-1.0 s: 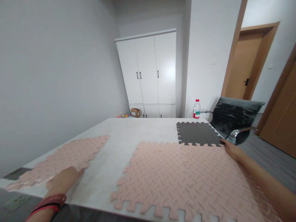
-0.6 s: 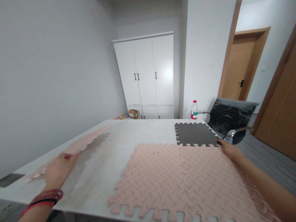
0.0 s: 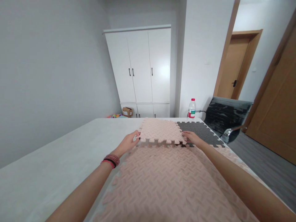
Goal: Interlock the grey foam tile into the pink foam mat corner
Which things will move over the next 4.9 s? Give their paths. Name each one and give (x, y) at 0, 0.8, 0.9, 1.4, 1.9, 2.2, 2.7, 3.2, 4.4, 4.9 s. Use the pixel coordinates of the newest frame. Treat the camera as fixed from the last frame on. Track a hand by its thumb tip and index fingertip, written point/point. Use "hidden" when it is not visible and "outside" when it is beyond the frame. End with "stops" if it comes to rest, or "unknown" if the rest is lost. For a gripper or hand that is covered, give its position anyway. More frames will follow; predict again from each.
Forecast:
left hand: (139, 138)/(139, 139) (138, 140)/(138, 142) (138, 141)/(138, 142) (138, 141)/(138, 142) (139, 142)/(138, 142) (140, 141)/(139, 139) (154, 148)/(155, 144) (158, 150)/(159, 143) (176, 128)/(175, 125) (176, 128)/(174, 126)
right hand: (181, 132)/(179, 130) (176, 139)/(175, 135) (176, 139)/(175, 135) (175, 139)/(174, 136) (173, 142)/(174, 136) (173, 142)/(174, 137) unknown

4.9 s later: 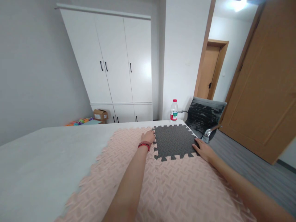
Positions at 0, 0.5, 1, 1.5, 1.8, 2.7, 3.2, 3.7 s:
left hand: (156, 137)/(154, 133) (155, 149)/(155, 143) (157, 150)/(156, 145) (155, 155)/(155, 146) (155, 157)/(154, 146) (139, 163)/(140, 149) (116, 167)/(117, 152) (95, 172)/(103, 161)
right hand: (193, 144)/(195, 139) (195, 145)/(196, 140) (196, 145)/(197, 141) (196, 144)/(197, 141) (195, 144)/(197, 143) (196, 144)/(197, 145) (196, 145)/(199, 147) (197, 147)/(198, 147)

